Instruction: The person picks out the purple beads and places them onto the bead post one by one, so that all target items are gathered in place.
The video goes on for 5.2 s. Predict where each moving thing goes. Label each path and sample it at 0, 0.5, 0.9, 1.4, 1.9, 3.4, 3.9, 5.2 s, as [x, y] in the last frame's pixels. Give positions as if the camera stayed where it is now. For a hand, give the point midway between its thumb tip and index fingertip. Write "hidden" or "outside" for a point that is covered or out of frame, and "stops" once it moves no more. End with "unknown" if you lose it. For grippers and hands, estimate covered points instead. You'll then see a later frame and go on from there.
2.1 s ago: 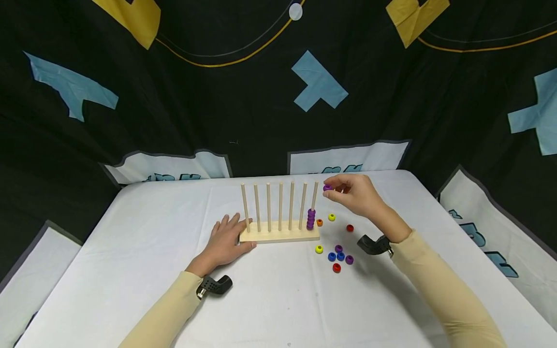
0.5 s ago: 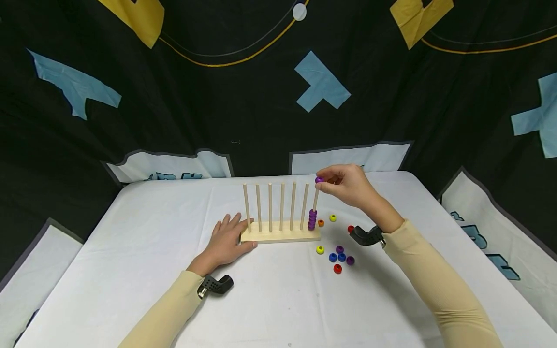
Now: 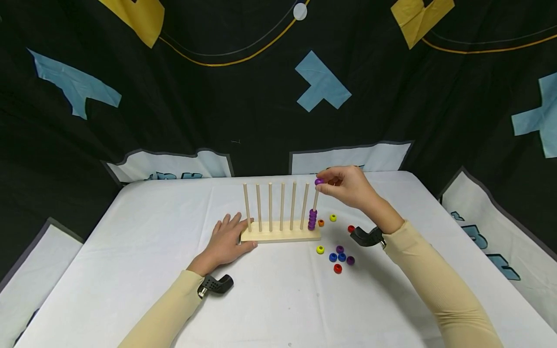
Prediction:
purple bead: [319, 181] [314, 207] stops
right hand: [311, 183] [312, 185] [315, 187] [320, 191] [325, 201] [334, 238] [334, 242] [331, 249]

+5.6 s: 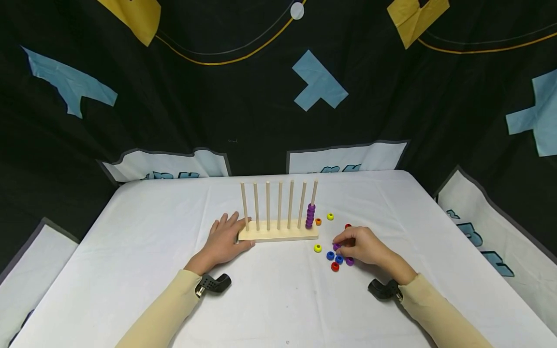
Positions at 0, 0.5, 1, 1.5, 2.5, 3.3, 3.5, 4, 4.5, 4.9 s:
purple bead: [337, 246] [336, 246] [335, 234] [333, 217] [327, 195] [323, 178] [321, 177] [317, 177] stops
right hand: [328, 247] [328, 247] [327, 235] [323, 219] [318, 198] [314, 180] [312, 178] [308, 179] stops

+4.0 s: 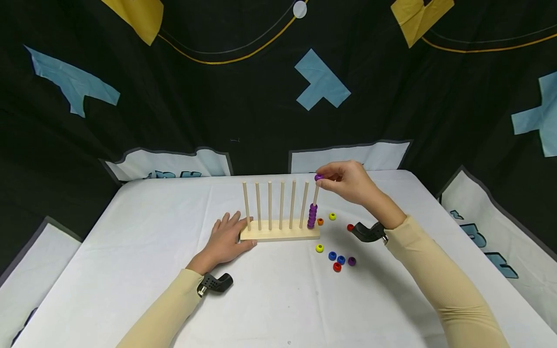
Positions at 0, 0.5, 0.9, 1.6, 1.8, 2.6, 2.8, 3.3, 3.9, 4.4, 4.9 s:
purple bead: [319, 177] [318, 180] [319, 180] [314, 202] stops
right hand: [310, 179] [309, 181] [309, 182] [311, 184] [311, 184] [321, 191] [325, 196] [336, 215] [345, 235] [349, 245] [347, 251]

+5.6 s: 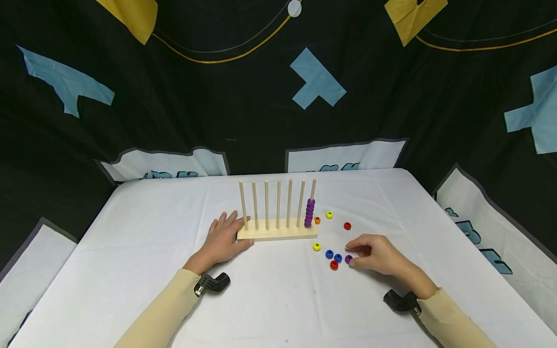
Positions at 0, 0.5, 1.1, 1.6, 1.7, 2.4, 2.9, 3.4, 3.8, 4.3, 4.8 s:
purple bead: [348, 259] [348, 258] [349, 256] [349, 254] [350, 253] [350, 248] [351, 247] [351, 244] [351, 240] [346, 228] [340, 214]
right hand: [340, 255] [339, 258] [340, 257] [340, 255] [341, 253] [342, 249] [343, 248] [342, 245] [341, 241] [336, 229] [331, 216]

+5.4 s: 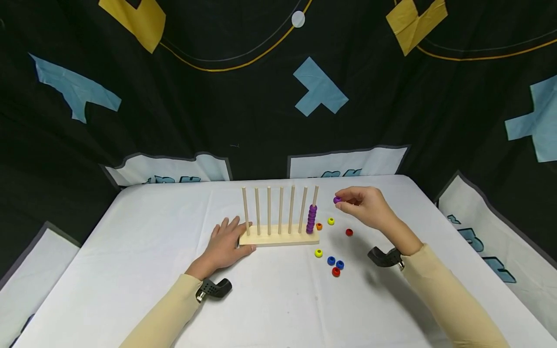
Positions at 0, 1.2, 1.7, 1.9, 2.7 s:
purple bead: [337, 200] [320, 180] [316, 183] [316, 184] [316, 187]
right hand: [329, 201] [311, 180] [309, 183] stops

